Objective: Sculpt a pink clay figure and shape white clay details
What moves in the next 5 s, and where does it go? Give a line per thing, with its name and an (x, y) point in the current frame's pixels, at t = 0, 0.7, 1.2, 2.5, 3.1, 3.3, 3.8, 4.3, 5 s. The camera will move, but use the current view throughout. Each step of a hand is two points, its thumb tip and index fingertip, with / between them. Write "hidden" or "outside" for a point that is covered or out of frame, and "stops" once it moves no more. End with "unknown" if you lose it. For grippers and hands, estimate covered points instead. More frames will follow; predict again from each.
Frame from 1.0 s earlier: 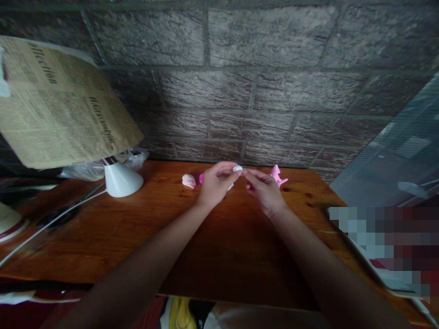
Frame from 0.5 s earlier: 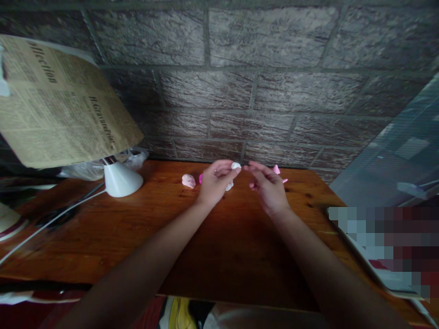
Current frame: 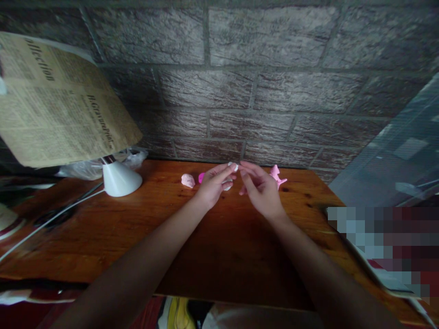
left hand: (237, 165)/(235, 168) (237, 162)/(235, 168) (239, 163)/(239, 171) (241, 165)/(242, 173) (241, 175)/(238, 170) (241, 178)/(242, 172) (244, 177)/(242, 170) (242, 177)/(243, 169) (238, 179)/(238, 166)
right hand: (241, 172)/(238, 163) (239, 178)/(235, 163) (241, 175)/(236, 168) (242, 170)/(240, 170) (242, 168)/(242, 170) (240, 171)/(241, 172) (241, 170)/(244, 169) (241, 170)/(244, 168) (240, 175)/(239, 166)

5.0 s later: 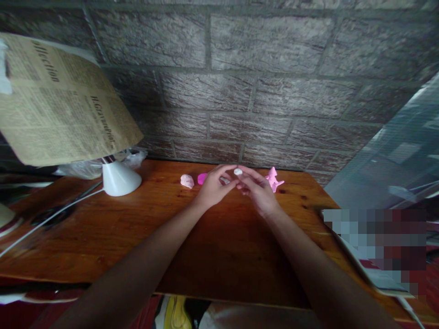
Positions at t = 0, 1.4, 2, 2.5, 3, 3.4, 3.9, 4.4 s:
small white clay piece: (238, 172) (232, 190) stops
large white clay lump: hidden (221, 166) (226, 168) (232, 175) (232, 172) (231, 174) (232, 176) (218, 181)
large magenta clay lump: (202, 179) (202, 179) (202, 179) (202, 179) (202, 179) (202, 179) (208, 178) (212, 163)
left hand: (236, 180)/(237, 168) (224, 167)/(220, 160) (228, 170)/(228, 163) (237, 179)/(236, 170) (238, 177)/(233, 165) (238, 178)/(234, 164) (211, 184)/(209, 178) (219, 153)/(214, 163)
right hand: (238, 177)/(237, 168) (234, 193)/(234, 189) (235, 187)/(234, 172) (237, 176)/(237, 171) (237, 175)/(236, 169) (237, 176)/(232, 173) (236, 178)/(234, 176) (225, 182)/(217, 178)

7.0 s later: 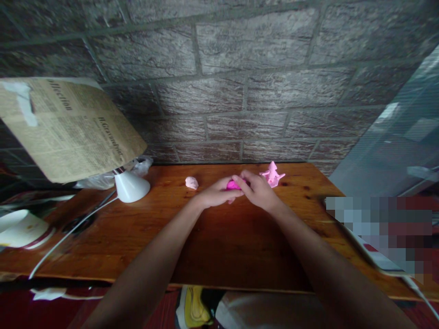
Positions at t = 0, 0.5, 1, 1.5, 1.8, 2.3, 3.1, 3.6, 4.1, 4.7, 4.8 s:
large magenta clay lump: (233, 185) (234, 179) (238, 183) (241, 179) (242, 172) (235, 180) (211, 173) (210, 173) (213, 178) (210, 178) (209, 178)
small magenta clay piece: hidden hidden hidden hidden hidden hidden (255, 177) (248, 186) (257, 189) (243, 183) (241, 183)
left hand: (246, 194)/(239, 192) (237, 167)/(238, 181) (239, 167)/(239, 185) (242, 173)/(239, 186) (238, 173)/(239, 179) (242, 181)/(242, 183) (214, 172)/(212, 170) (212, 170)/(212, 173) (216, 177)/(215, 176) (223, 181)/(219, 177) (222, 182)/(220, 176)
right hand: (232, 178)/(241, 187) (233, 176)/(233, 177) (235, 173)/(236, 182) (253, 157)/(247, 166) (260, 153)/(252, 160) (239, 168)/(239, 174) (246, 164)/(248, 167) (238, 168)/(235, 177) (252, 157)/(238, 170) (239, 173)/(238, 170) (236, 176)/(234, 171)

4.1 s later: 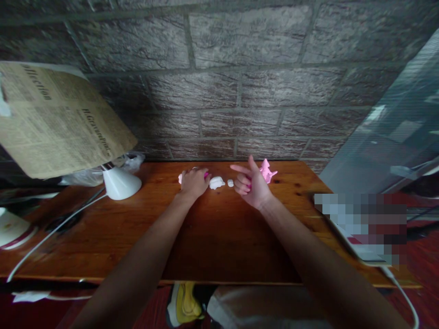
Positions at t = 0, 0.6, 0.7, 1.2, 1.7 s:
large white clay lump: (217, 183) (212, 176) stops
large magenta clay lump: (206, 175) (203, 175) (202, 175) (198, 174) (198, 174)
small magenta clay piece: (249, 186) (236, 180) (234, 180) (237, 178) (227, 172)
left hand: (209, 174)/(209, 174) (217, 178)/(213, 175) (216, 179)/(214, 173) (238, 182)/(240, 168) (228, 173)/(229, 171)
right hand: (245, 154)/(231, 167) (232, 170)/(231, 167) (229, 173)/(228, 168) (232, 168)/(234, 169) (226, 171)/(226, 170)

